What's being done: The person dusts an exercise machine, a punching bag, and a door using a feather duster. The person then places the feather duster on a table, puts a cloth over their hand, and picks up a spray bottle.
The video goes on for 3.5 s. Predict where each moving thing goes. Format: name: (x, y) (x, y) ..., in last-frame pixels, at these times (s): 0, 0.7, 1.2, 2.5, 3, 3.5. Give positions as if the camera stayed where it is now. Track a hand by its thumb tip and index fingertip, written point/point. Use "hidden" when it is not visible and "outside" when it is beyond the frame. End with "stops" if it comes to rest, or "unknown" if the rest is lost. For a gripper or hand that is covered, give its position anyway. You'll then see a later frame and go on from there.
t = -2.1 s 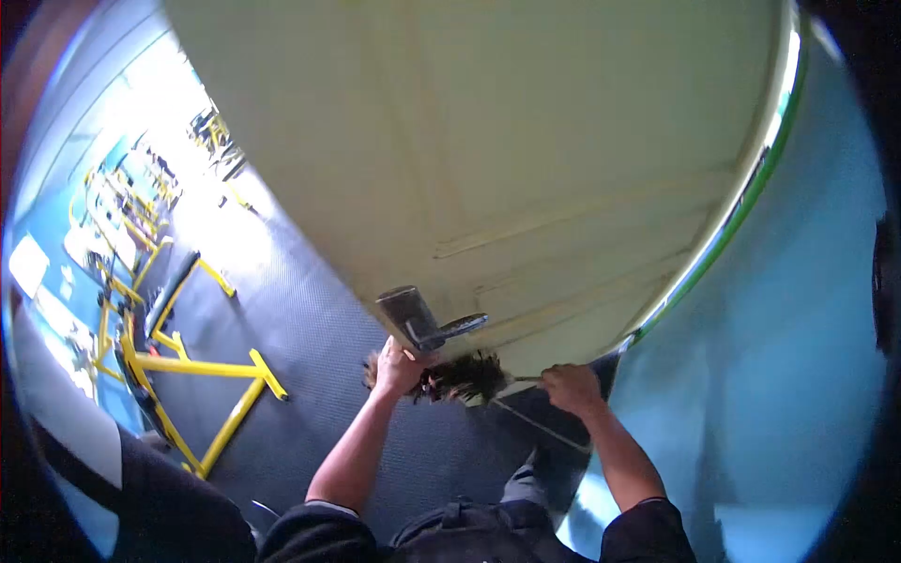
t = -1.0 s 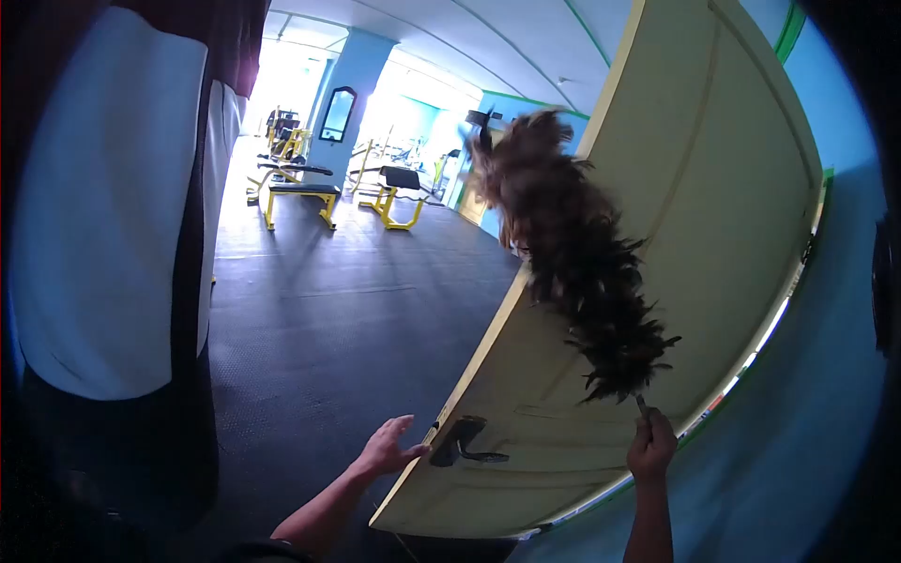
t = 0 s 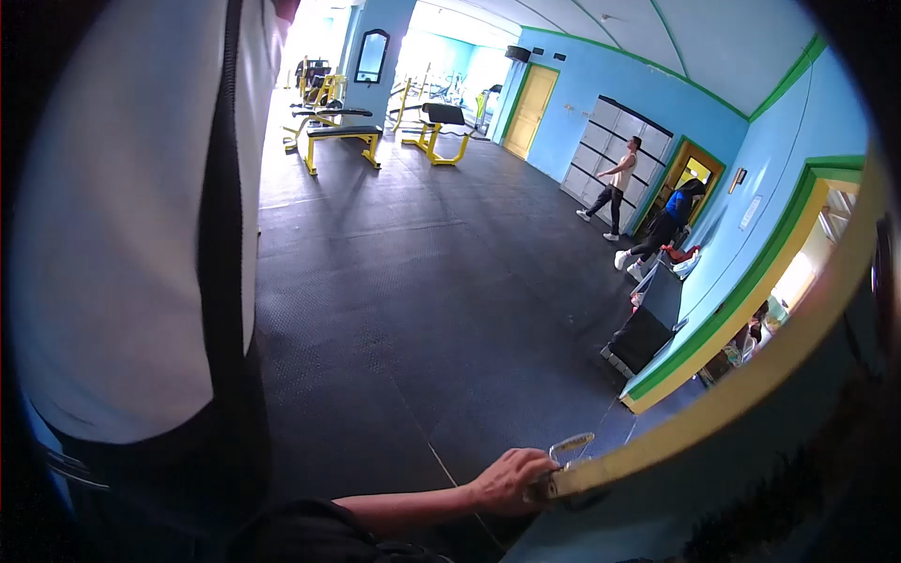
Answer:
pale yellow paneled door: (766, 337) (792, 466) (792, 477) (803, 416) stops

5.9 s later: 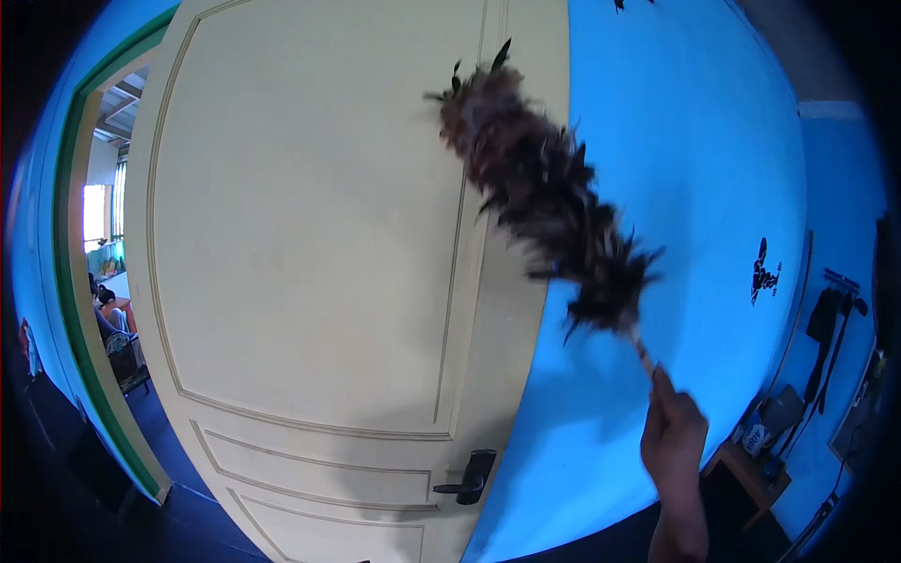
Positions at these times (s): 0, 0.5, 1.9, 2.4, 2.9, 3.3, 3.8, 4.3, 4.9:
brown feather duster: (552, 211) (478, 449) hidden hidden (262, 166) (435, 272) (278, 398) (331, 463) (442, 508)
right hand: (650, 418)/(651, 393) (547, 555)/(550, 541) unknown

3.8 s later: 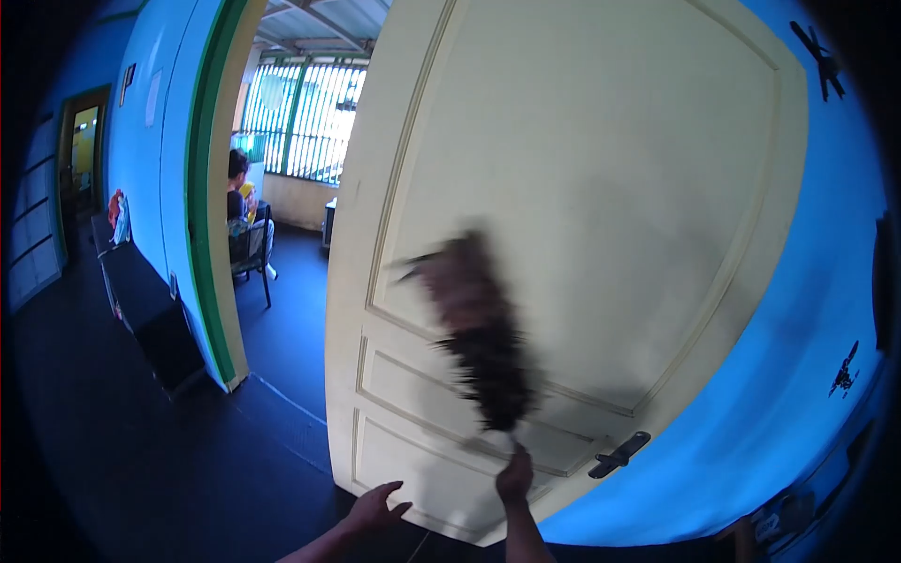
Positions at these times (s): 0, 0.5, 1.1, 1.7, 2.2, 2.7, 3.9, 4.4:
brown feather duster: (481, 338) (498, 409) (568, 474) (379, 419) (471, 460) (522, 484) (413, 409) (457, 402)
left hand: (410, 507)/(398, 485) (405, 514)/(392, 494) (382, 514)/(367, 497) (380, 510)/(365, 493) (377, 526)/(359, 511) (403, 519)/(389, 503) (465, 562)/(440, 552) outside/(428, 561)
right hand: (512, 459)/(516, 441) (500, 511)/(502, 502) outside/(561, 562) (444, 516)/(443, 504) (533, 542)/(531, 533) outside (492, 473)/(490, 463) (534, 482)/(534, 470)

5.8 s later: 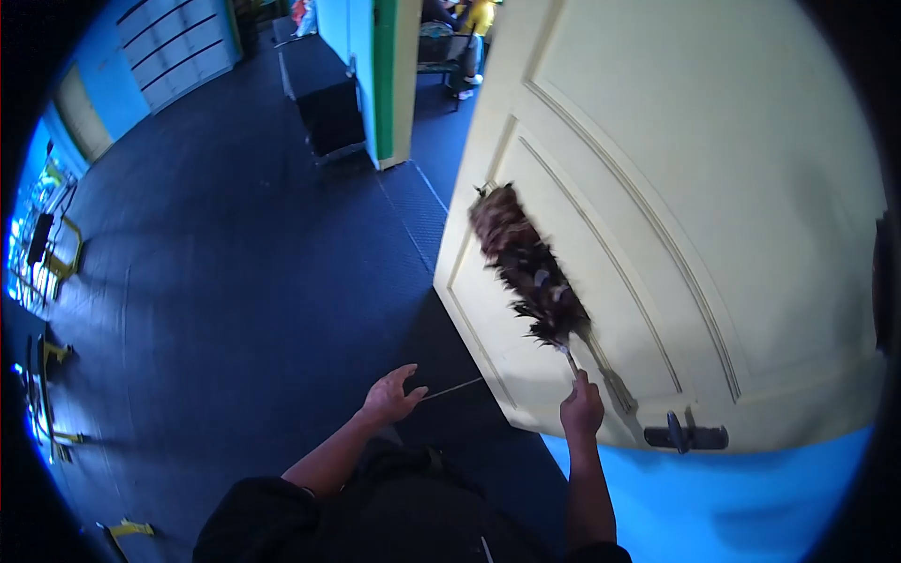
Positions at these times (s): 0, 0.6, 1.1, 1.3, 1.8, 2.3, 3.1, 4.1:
brown feather duster: (529, 270) (459, 209) (477, 288) (500, 312) (570, 401) (562, 428) (493, 356) (448, 321)
left hand: (424, 391)/(412, 367) (350, 362)/(337, 341) (363, 382)/(351, 358) unknown
right hand: (576, 386)/(581, 370) (516, 289)/(517, 283) (509, 362)/(512, 356) (531, 392)/(533, 384) (612, 488)/(612, 483) (607, 503)/(612, 497) (538, 407)/(538, 400) (478, 337)/(482, 338)

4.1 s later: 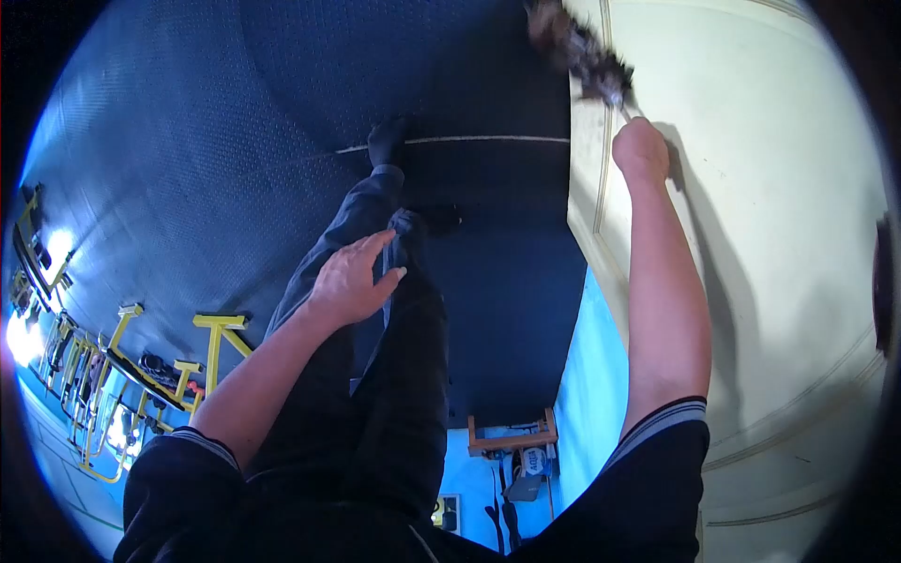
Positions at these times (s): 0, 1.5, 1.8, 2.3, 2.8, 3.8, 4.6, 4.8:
brown feather duster: (583, 56) (557, 362) (517, 404) (479, 421) (501, 459) (476, 478) (472, 492) (468, 490)
left hand: (395, 274)/(386, 233) (523, 477)/(554, 435) (521, 435)/(556, 389) (502, 487)/(525, 463) (555, 458)/(559, 445) (528, 490)/(534, 481) (518, 496)/(520, 492) (506, 497)/(507, 493)
right hand: (632, 133)/(634, 134) (488, 452)/(483, 453) (441, 452)/(429, 457) (434, 428)/(424, 427) (478, 468)/(470, 463) (473, 483)/(464, 480) (468, 498)/(464, 495) (469, 493)/(465, 488)

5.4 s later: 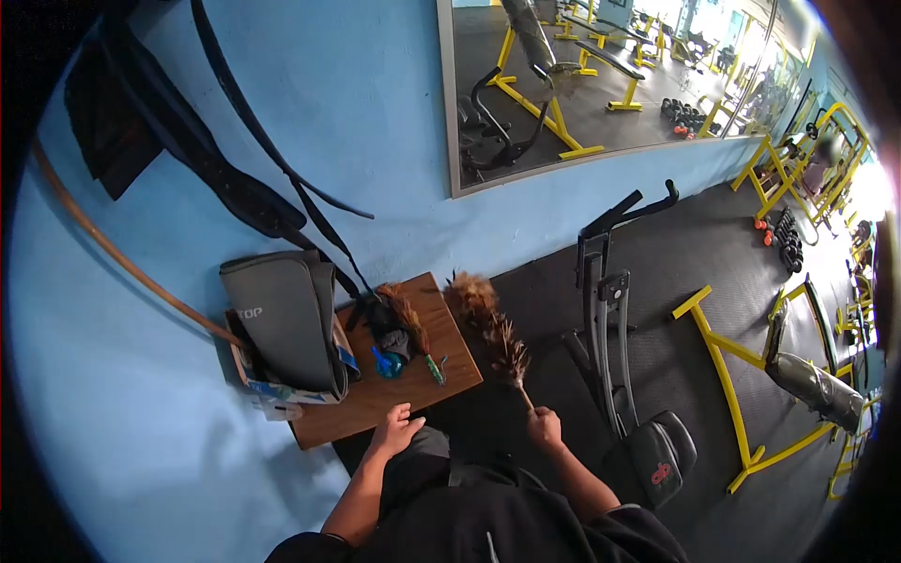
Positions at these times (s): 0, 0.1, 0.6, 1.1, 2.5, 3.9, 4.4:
brown feather duster: (493, 331) (486, 340) (433, 316) stops
gray and blue cloth: (396, 342) (396, 342) (396, 342) (396, 342) (400, 337) (437, 374) (445, 386)
left hand: (422, 423)/(406, 407) (411, 404)/(398, 388) (411, 382)/(404, 370) (437, 393)/(430, 389) (410, 338)/(397, 325) (429, 365)/(427, 360) (428, 369)/(432, 359)
right hand: (526, 413)/(529, 415) (509, 414)/(516, 418) (460, 375)/(467, 375) (458, 361)/(470, 357) (426, 356)/(428, 348) (431, 360)/(439, 359) (477, 385)/(488, 380)

